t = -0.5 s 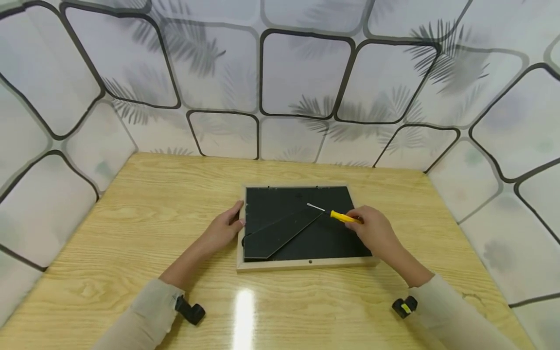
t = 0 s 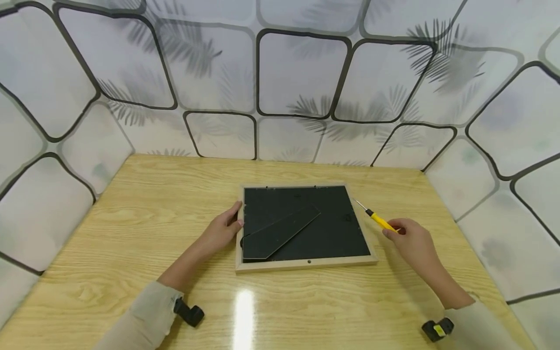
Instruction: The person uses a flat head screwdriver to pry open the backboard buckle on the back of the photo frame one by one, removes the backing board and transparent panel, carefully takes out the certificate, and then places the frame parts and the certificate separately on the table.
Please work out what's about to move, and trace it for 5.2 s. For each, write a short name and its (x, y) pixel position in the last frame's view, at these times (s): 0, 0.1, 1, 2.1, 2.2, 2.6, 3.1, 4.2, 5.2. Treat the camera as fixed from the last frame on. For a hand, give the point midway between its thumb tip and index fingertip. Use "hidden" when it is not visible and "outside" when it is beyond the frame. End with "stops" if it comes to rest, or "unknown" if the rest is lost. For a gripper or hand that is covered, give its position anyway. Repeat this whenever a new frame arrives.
yellow-handled screwdriver: (378, 219) (385, 220) (439, 252) hidden hidden (437, 253) stops
right hand: (384, 228) (391, 231) (444, 260) (418, 234) (394, 229) (321, 222) (305, 217) (315, 216) (358, 218)

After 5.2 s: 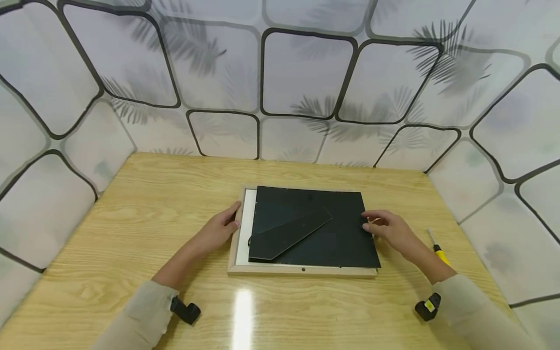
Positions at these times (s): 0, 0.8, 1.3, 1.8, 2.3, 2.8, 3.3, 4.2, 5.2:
black backing board with stand: (312, 226) (315, 226) (318, 226) (326, 226) (338, 222) (364, 211) (400, 211) (396, 210) (392, 211)
right hand: (361, 219) (361, 220) (363, 220) (372, 218) (384, 216) (414, 220) (445, 233) (426, 242) (407, 248)

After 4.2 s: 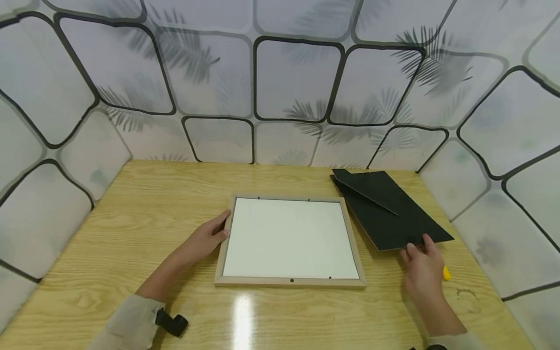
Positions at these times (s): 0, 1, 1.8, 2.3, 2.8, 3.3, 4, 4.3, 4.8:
black backing board with stand: (388, 207) (384, 207) (378, 207) stops
white paper certificate: (291, 237) (291, 237) (291, 237) (291, 237) (291, 237) (291, 237) (291, 237) (280, 237) (279, 239)
right hand: (419, 238) (401, 244) (395, 243) (395, 242) (361, 232) (306, 235) (261, 244) (259, 249) (258, 250)

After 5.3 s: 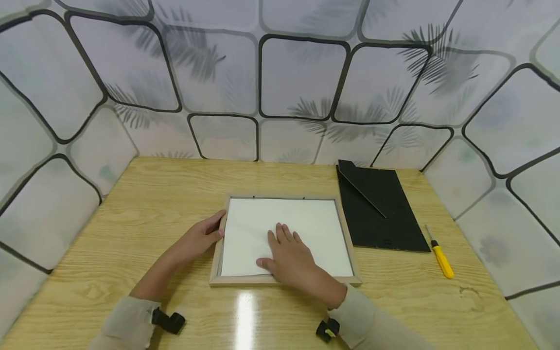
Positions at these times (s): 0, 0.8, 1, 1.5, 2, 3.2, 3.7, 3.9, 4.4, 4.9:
white paper certificate: (285, 234) (285, 235) (284, 237) (284, 237) (284, 237) (290, 226) (287, 218) (295, 215) (328, 203) (351, 192)
right hand: (264, 245) (265, 242) (261, 248) (253, 267) (255, 265) (266, 246) (285, 228) (300, 221) (347, 210) (377, 200)

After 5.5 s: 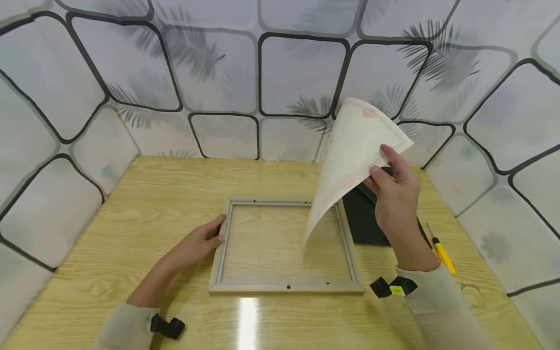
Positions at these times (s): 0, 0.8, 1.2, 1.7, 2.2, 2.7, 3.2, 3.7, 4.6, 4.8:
white paper certificate: (352, 157) (338, 156) (315, 178) (306, 190) (298, 182) (291, 179) (290, 181) stops
light wooden photo frame: (286, 244) (286, 247) (286, 248) (286, 249) (285, 249) (285, 250) (286, 251) (288, 258) stops
right hand: (376, 156) (370, 150) (351, 185) (339, 194) (322, 185) (312, 188) (311, 193) (312, 198) (315, 203) (302, 221)

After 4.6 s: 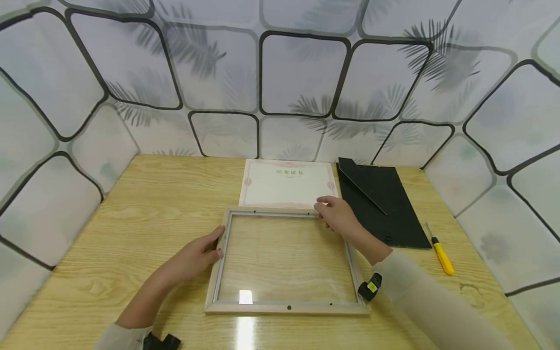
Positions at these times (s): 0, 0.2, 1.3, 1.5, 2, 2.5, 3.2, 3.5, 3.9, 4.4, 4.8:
right hand: (315, 202) (302, 220) (243, 313) (244, 312) (244, 306) (242, 304) (250, 290) (250, 287) stops

